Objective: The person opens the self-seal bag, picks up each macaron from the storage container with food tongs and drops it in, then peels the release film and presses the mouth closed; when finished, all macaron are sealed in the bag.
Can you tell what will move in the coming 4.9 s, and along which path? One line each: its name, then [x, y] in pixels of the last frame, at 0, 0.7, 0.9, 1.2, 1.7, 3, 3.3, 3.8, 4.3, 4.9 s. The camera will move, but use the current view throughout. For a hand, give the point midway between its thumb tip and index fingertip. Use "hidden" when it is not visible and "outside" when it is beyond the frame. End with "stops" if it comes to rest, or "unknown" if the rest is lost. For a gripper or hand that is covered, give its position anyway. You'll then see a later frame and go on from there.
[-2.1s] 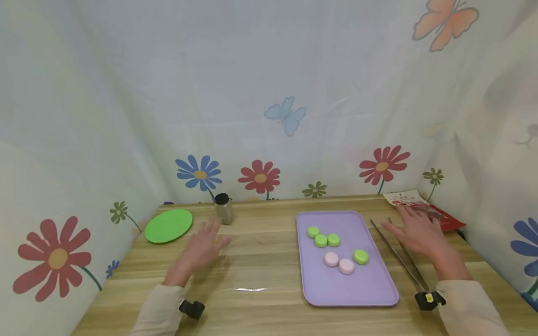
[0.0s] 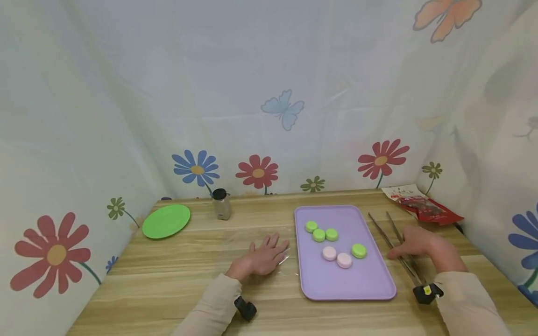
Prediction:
clear self-seal bag: [258, 253] [259, 251] [259, 251] [257, 249] [257, 246] stops
metal food tongs: [401, 251] [401, 251] [401, 251] [401, 251] [406, 240] [399, 248] [394, 240] [339, 238] [312, 238] [291, 236]
green macaron: [359, 250] [359, 250] [359, 250] [359, 250] [359, 250] [357, 249] [352, 240] [298, 239] [278, 236] [255, 232]
left hand: [281, 245] [284, 240] [285, 241] [286, 243] [285, 239] [286, 237] stops
right hand: [389, 251] [388, 250] [389, 250] [390, 250] [402, 243] [412, 247] [403, 240] [348, 238] [323, 239] [302, 238]

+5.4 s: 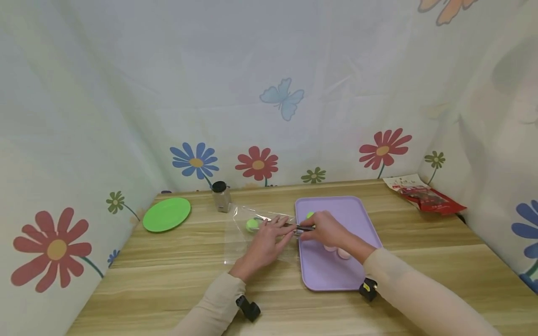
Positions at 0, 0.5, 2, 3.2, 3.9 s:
metal food tongs: [286, 227] [283, 229] [319, 228] [384, 246] [353, 228]
green macaron: [253, 225] [251, 229] [241, 231] stops
pink macaron: [344, 253] [344, 253] [344, 253] [344, 250] [310, 229]
left hand: [289, 228] [286, 226] [281, 221] stops
right hand: [294, 231] [292, 231] [329, 229] [392, 241] [358, 227]

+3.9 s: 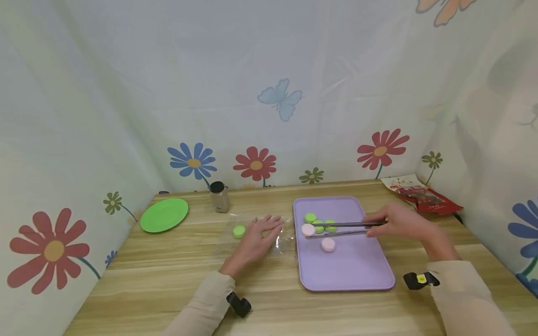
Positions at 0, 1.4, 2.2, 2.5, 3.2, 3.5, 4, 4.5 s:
metal food tongs: [351, 229] [280, 236] [271, 239] [274, 238] [315, 235] [357, 230] [371, 241] [339, 229]
pink macaron: [308, 230] [241, 241] [231, 249] stops
pink macaron: [328, 245] [328, 245] [328, 245] [328, 245] [328, 245] [328, 245] [327, 244] [296, 231]
right hand: [356, 228] [290, 237] [277, 241] [279, 243] [327, 233] [370, 231] [386, 238] [355, 231]

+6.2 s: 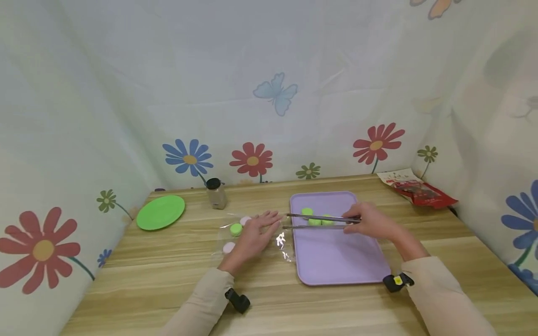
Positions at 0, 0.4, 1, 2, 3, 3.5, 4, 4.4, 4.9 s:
metal food tongs: [322, 222] [368, 221] [369, 219] [299, 226] [280, 230] [288, 229] [332, 223] [357, 220] [357, 224]
green macaron: [327, 220] [327, 220] [328, 216] hidden [238, 237] stops
right hand: [336, 224] [380, 224] [380, 225] [310, 228] [292, 231] [301, 231] [344, 225] [368, 225] [369, 228]

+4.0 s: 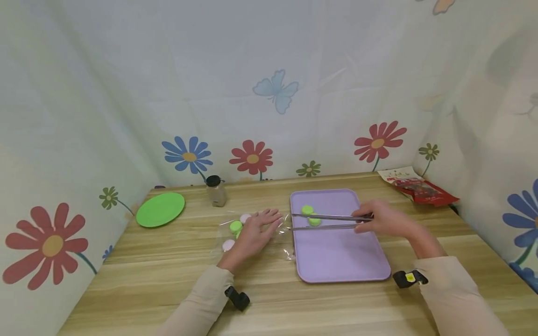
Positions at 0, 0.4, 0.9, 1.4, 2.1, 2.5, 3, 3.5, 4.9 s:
metal food tongs: [332, 221] [358, 218] [357, 222] [357, 224] [304, 223] [294, 218] [294, 220] [327, 218] [302, 229]
green macaron: [314, 219] [314, 219] [314, 219] [313, 221] [265, 226] hidden hidden hidden hidden
right hand: [344, 224] [368, 224] [369, 227] [369, 227] [316, 223] [307, 219] [307, 220] [340, 221] [314, 230]

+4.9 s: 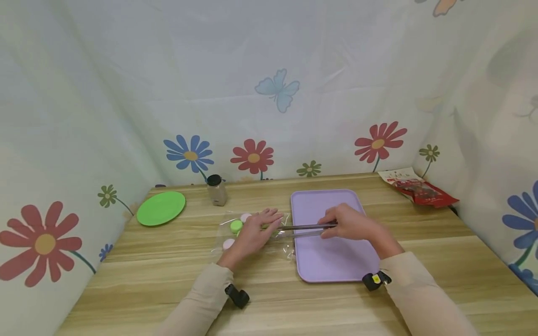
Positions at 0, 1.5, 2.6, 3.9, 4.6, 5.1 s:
metal food tongs: [302, 229] [343, 220] [376, 201] [378, 214] stops
left hand: [276, 216] [276, 216] [275, 216] [275, 216] [275, 216] [264, 202]
right hand: [313, 229] [355, 223] [380, 217] [360, 212] [287, 238] [281, 250]

